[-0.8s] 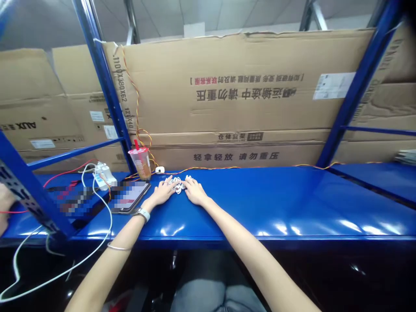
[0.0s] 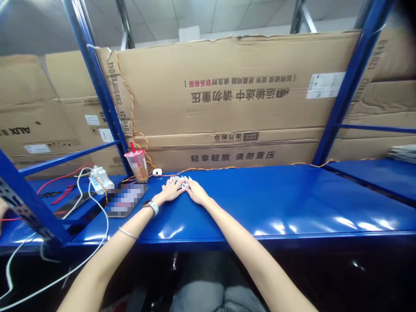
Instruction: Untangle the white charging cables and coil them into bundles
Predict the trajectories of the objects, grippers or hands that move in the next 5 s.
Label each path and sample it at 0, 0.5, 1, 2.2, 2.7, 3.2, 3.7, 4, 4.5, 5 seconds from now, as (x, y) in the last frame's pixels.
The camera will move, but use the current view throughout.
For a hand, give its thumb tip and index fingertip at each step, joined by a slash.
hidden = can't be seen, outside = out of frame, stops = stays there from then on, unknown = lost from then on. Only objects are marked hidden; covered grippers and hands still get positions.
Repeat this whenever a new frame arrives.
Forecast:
pile of bundled white cables: (180, 182) (178, 182) (176, 180) (171, 179) stops
left hand: (186, 188)/(184, 180) (187, 186)/(185, 177) (186, 187)/(186, 178) (198, 173)/(202, 172) (197, 174)/(198, 174) (200, 176)/(202, 170) (200, 177)/(196, 174) (199, 177)/(197, 174) (195, 172)/(197, 171) (196, 172)/(195, 171)
right hand: (186, 188)/(183, 181) (187, 188)/(186, 177) (187, 188)/(185, 178) (198, 175)/(198, 173) (200, 172)/(200, 174) (199, 173)/(198, 176) (198, 175)/(199, 178) (196, 175)/(198, 179) (201, 170)/(202, 173) (203, 170)/(204, 173)

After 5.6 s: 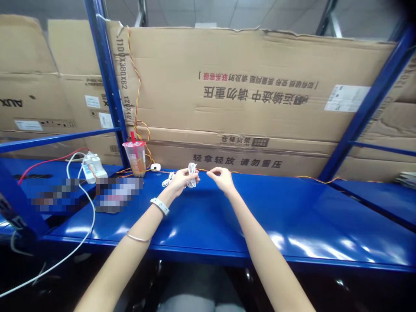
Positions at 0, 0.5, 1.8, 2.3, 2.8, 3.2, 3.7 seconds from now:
white charging cable: (192, 175) (190, 174) (199, 185) (198, 194) (197, 186) (205, 188) (209, 191)
black twist tie: (203, 172) (208, 171) (214, 195) (213, 207) (210, 210) stops
left hand: (199, 174)/(198, 172) (198, 173)/(196, 173) (201, 191)/(198, 195) (199, 204)/(195, 199) (200, 174)/(206, 183) (204, 175)/(209, 184) (207, 177)/(211, 184)
right hand: (208, 173)/(208, 175) (212, 171)/(213, 174) (219, 196)/(220, 199) (220, 206)/(221, 207) (218, 193)/(218, 193) (209, 191)/(210, 191) (211, 192)/(211, 194)

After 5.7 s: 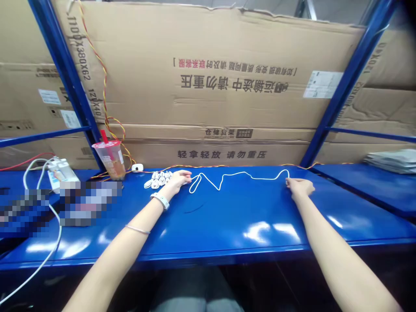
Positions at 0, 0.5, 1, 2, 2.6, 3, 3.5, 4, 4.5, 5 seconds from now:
white charging cable: hidden hidden (172, 178) (201, 171) (200, 170) (201, 172) (195, 169) (190, 169) (192, 175) (192, 181)
black twist tie: hidden hidden hidden hidden hidden hidden (212, 169) (209, 168) (211, 170) (209, 181)
left hand: (191, 180)/(192, 174) (180, 178)/(186, 180) (178, 176)/(170, 178) (199, 177)/(201, 177) (200, 176)/(200, 178) (204, 177)/(201, 181) (204, 174)/(193, 180) (202, 171)/(202, 173) (199, 185)/(192, 188) (193, 190)/(187, 190)

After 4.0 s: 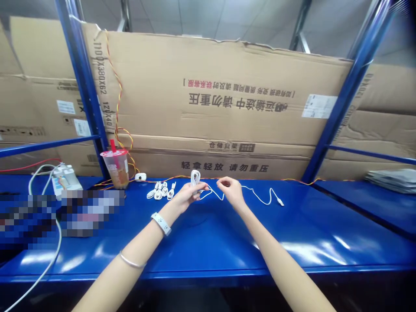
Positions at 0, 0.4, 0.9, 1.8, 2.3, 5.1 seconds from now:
white charging cable: (195, 181) (192, 188) (184, 193) (186, 193) (195, 186) (230, 204)
black twist tie: (213, 181) (216, 183) (213, 194) (202, 216) (199, 221) (199, 221)
left hand: (207, 184)/(207, 186) (203, 198)/(196, 201) (197, 202)/(191, 202) (198, 207)/(189, 207) (198, 178)/(204, 185) (176, 174)/(177, 170)
right hand: (218, 183)/(217, 185) (220, 186)/(221, 188) (218, 197)/(216, 199) (211, 212)/(209, 213) (207, 185)/(212, 196) unknown

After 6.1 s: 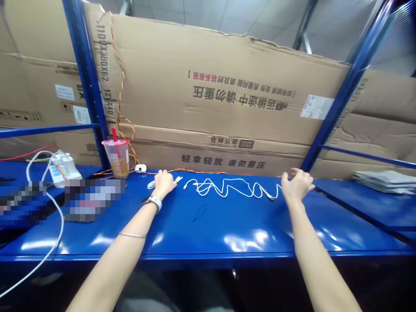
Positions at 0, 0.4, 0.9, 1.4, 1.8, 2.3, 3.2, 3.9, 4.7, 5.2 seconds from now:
white charging cable: (176, 180) (191, 170) (202, 178) (201, 178) (196, 181) (193, 179) (186, 178) (194, 185) (195, 183) (195, 181)
black twist tie: hidden hidden hidden hidden hidden (202, 181) (203, 177) (207, 189) hidden hidden
left hand: (176, 183)/(173, 185) (194, 174)/(193, 174) (203, 181)/(202, 178) (205, 184)/(204, 177) (203, 181)/(202, 177) (203, 176)/(199, 174) (198, 174)/(194, 174) (198, 193)/(196, 194) unknown
right hand: (286, 173)/(291, 170) (218, 172)/(214, 171) (201, 181)/(199, 181) (202, 181)/(203, 183) (201, 181)/(204, 183) (204, 180)/(206, 182) (207, 178)/(208, 180) (209, 189)/(210, 189) (209, 187)/(211, 187) (210, 173)/(210, 186)

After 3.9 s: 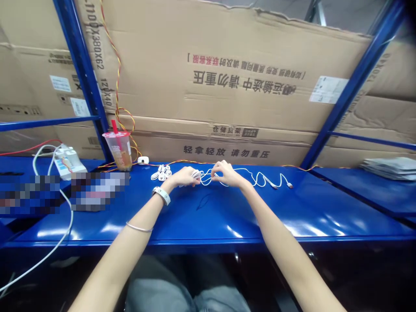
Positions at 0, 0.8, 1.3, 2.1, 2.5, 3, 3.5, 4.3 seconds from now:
white charging cable: (196, 175) (197, 173) (197, 171) (200, 172) (200, 172) (200, 171) (201, 170) (203, 169)
right hand: (212, 179)/(212, 179) (212, 176)/(213, 177) (212, 163)/(213, 176) (208, 163)/(199, 166) (209, 161)/(200, 161) (211, 160)/(203, 158) (212, 159)/(204, 157) (215, 158)/(204, 156)

